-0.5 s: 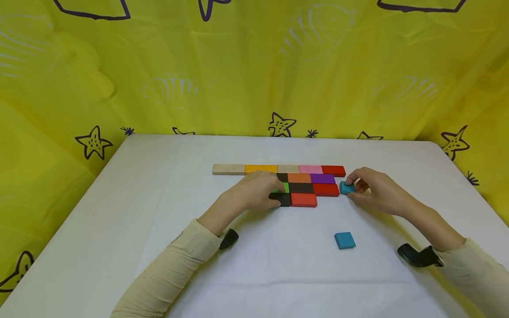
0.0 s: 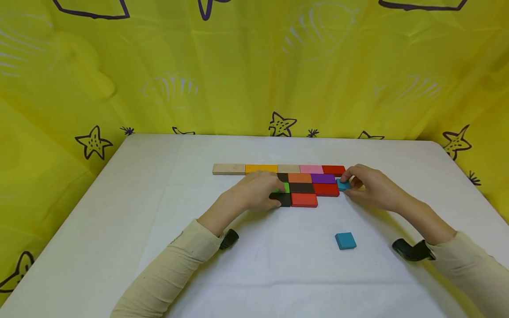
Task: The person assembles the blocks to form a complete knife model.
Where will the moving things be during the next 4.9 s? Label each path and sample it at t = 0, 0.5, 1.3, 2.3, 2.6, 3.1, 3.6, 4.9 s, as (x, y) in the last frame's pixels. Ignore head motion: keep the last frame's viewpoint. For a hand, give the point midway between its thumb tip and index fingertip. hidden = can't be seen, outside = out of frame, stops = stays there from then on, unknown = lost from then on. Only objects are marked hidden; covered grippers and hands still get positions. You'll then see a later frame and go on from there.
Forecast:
small teal square block: (345, 240) (345, 240) (345, 240) (345, 240) (345, 240) (343, 234) (335, 213) (323, 200)
right hand: (349, 190) (348, 188) (350, 186) (352, 235) (353, 243) (350, 238) (343, 218) (329, 205)

